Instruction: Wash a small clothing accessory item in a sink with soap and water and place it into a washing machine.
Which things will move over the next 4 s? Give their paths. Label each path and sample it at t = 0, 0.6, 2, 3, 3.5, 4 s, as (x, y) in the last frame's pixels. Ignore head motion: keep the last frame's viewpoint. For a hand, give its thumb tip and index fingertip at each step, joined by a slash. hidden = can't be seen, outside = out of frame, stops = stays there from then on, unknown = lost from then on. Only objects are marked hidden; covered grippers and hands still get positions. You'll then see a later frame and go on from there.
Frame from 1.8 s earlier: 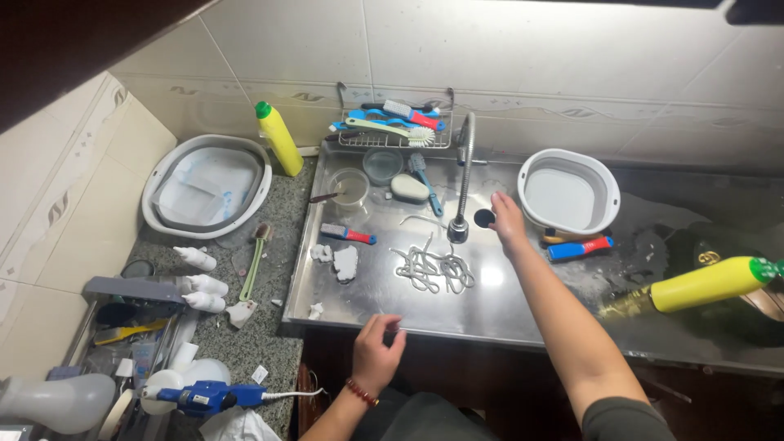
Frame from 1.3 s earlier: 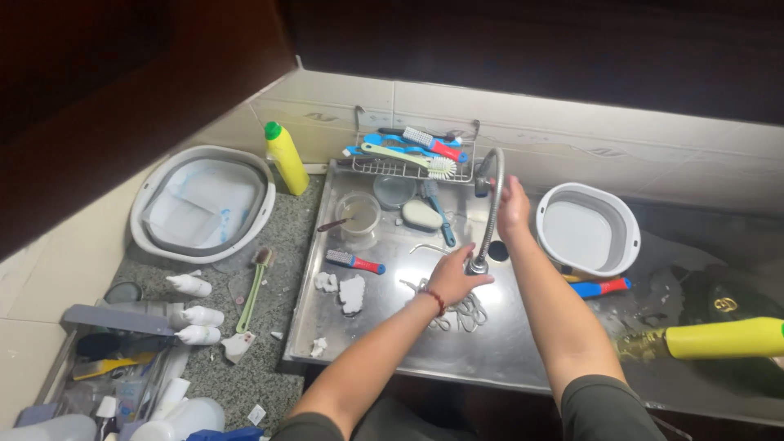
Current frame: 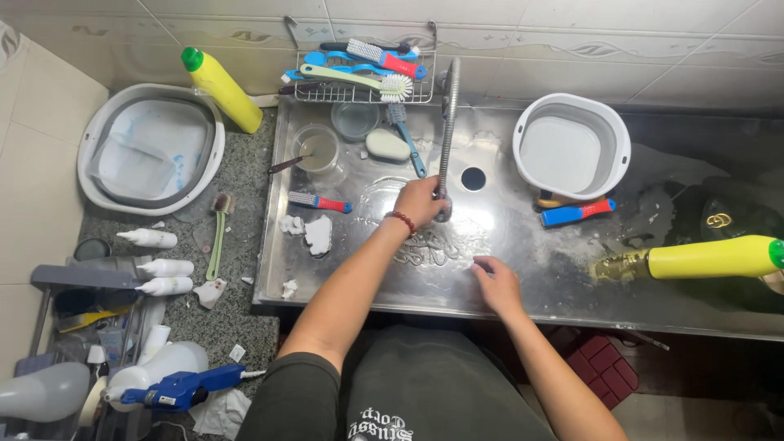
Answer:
white shoelaces: (434, 246) (434, 246) (415, 237) (409, 243) (412, 245) (407, 229)
flexible chrome faucet: (448, 132) (420, 122) (429, 137) stops
left hand: (446, 203)/(442, 190) (409, 184)/(408, 171) (410, 218)/(416, 219) (398, 205)/(403, 217) (408, 216)/(415, 215) (393, 205)/(399, 212)
right hand: (475, 266)/(477, 258) (456, 265)/(458, 256) (413, 227)/(409, 222) (422, 214)/(411, 221) (417, 214)/(412, 219) (423, 218)/(406, 220)

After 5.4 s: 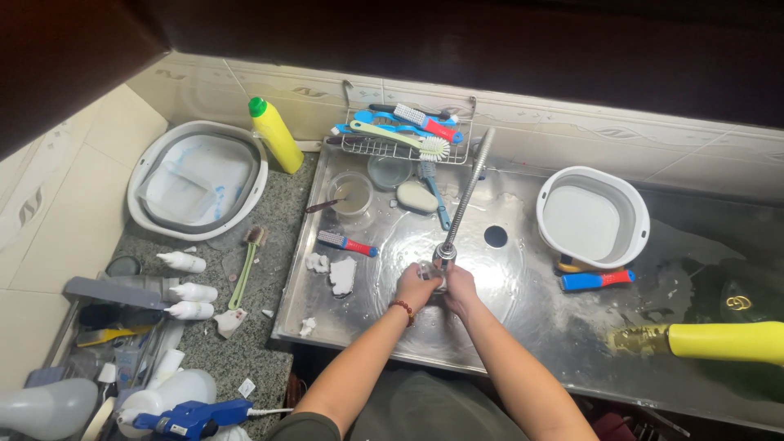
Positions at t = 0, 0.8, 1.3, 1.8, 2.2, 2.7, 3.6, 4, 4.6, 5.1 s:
flexible chrome faucet: (467, 194) (467, 194) (467, 194) (467, 194) (467, 194) (467, 194) (467, 194) (467, 194) (467, 194) (453, 181)
left hand: (440, 276)/(429, 274) (440, 260)/(442, 263) (423, 251)/(433, 250) (427, 256)/(427, 267) (430, 257)/(434, 264) (416, 279)/(404, 288) (355, 288)/(347, 283) (355, 272)/(353, 279) (387, 282)/(383, 266) (428, 250)/(425, 229)
right hand: (446, 259)/(433, 264) (438, 261)/(433, 267) (436, 254)/(432, 256) (443, 261)/(440, 260) (456, 219)/(462, 189) (479, 212)/(487, 174) (497, 287)/(495, 271) (506, 278)/(491, 266) (504, 306)/(501, 317) (456, 311)/(464, 291)

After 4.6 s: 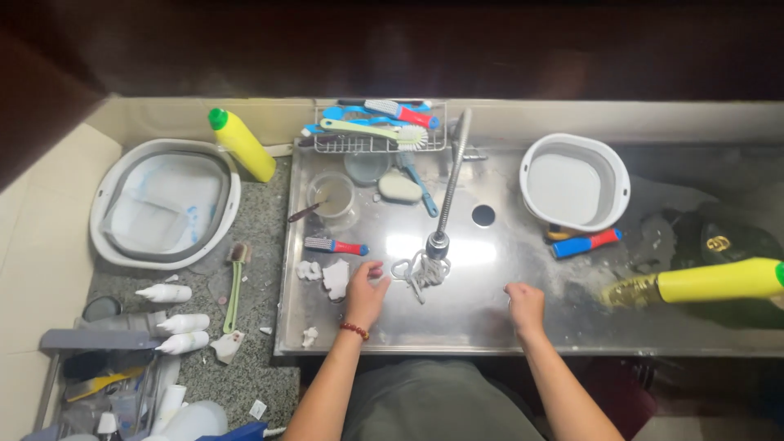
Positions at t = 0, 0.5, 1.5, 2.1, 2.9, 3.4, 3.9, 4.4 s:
white shoelaces: (423, 272) (423, 272) (407, 293) (425, 289) (443, 281) (454, 281) (459, 281) (462, 283)
small white and grey collapsible basin: (575, 183) (575, 183) (575, 183) (578, 186) (555, 191) (515, 221) (518, 227) (522, 229)
left hand: (388, 282)/(382, 267) (426, 245)/(420, 225) (407, 270)/(412, 281) (433, 313)/(430, 278) (439, 275)/(441, 264) (453, 261)/(457, 261) (451, 256)/(461, 255) (458, 258)/(470, 256)
right hand: (507, 288)/(505, 299) (461, 301)/(466, 279) (506, 275)/(517, 291) (602, 221)/(602, 218) (594, 231)/(594, 225) (562, 255)/(558, 252) (564, 262)/(560, 258) (568, 264)/(565, 261)

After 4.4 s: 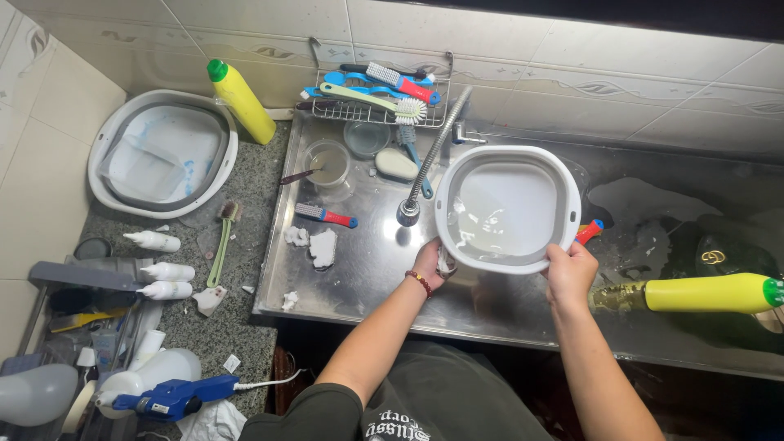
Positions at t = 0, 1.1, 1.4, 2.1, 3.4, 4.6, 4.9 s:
white shoelaces: (445, 261) (429, 250) (415, 258) hidden (449, 230) (435, 234) (437, 239)
small white and grey collapsible basin: (507, 209) (555, 169) (561, 174) stops
left hand: (443, 235)/(455, 234) (428, 273)/(438, 255) (418, 240)/(419, 246) (428, 232)/(427, 219) (446, 247)/(444, 235) (426, 227)/(433, 232) (431, 224)/(436, 236)
right hand: (549, 248)/(546, 245) (575, 202)/(570, 201) (556, 212)/(568, 209) (438, 226)/(422, 228) (447, 227)/(445, 229) (438, 231)/(434, 247) (444, 233)/(438, 247)

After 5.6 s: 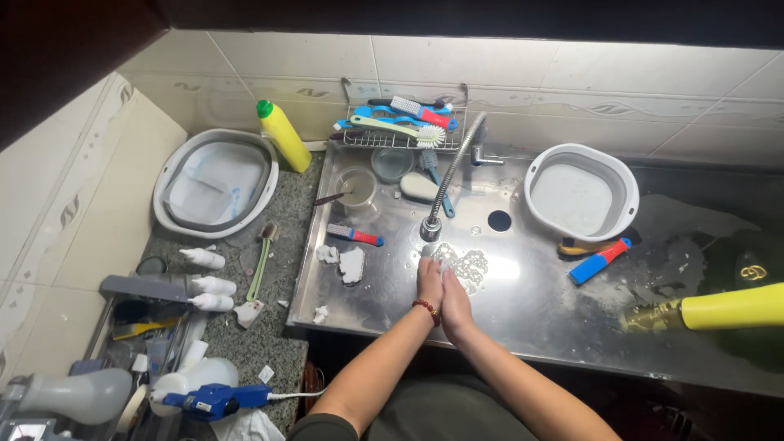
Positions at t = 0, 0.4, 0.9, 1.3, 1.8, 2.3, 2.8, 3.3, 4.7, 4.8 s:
white shoelaces: (439, 260) (428, 264) (421, 283) (419, 263) (443, 253) (441, 257) (430, 230) hidden (454, 240) (446, 243)
left hand: (435, 261)/(440, 263) (425, 266)/(434, 262) (419, 262)/(415, 267) (412, 256)/(434, 259) (445, 256)/(447, 257) (440, 240)/(443, 241) (442, 225)/(439, 220) (445, 233)/(443, 211) (458, 247)/(460, 234) (438, 234)/(449, 226)
right hand: (450, 271)/(439, 267) (432, 265)/(426, 260) (421, 274)/(419, 273) (418, 278)/(424, 271) (451, 265)/(446, 251) (441, 268)/(442, 257) (443, 279)/(451, 220) (452, 238)/(446, 220) (470, 238)/(458, 224) (458, 246)/(450, 234)

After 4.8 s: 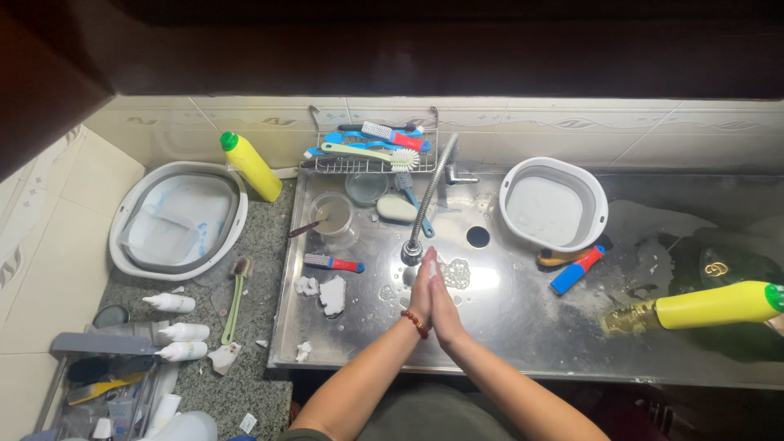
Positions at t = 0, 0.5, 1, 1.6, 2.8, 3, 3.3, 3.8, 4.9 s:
white shoelaces: (432, 268) (424, 280) (434, 285) (437, 262) (445, 280) (442, 283) (441, 278) (438, 274) (431, 293)
left hand: (424, 260)/(433, 249) (416, 258)/(424, 257) (444, 268)/(440, 247) (431, 256)/(444, 249) (451, 283)/(448, 252) (438, 285)/(447, 269) (435, 284)/(426, 269) (434, 273)/(441, 256) (415, 256)/(423, 271)
right hand: (445, 271)/(436, 258) (430, 290)/(429, 277) (444, 267)/(437, 256) (431, 262)/(439, 237) (453, 255)/(435, 249) (455, 266)/(441, 259) (447, 264)/(441, 260) (442, 265)/(434, 269) (456, 272)/(431, 269)

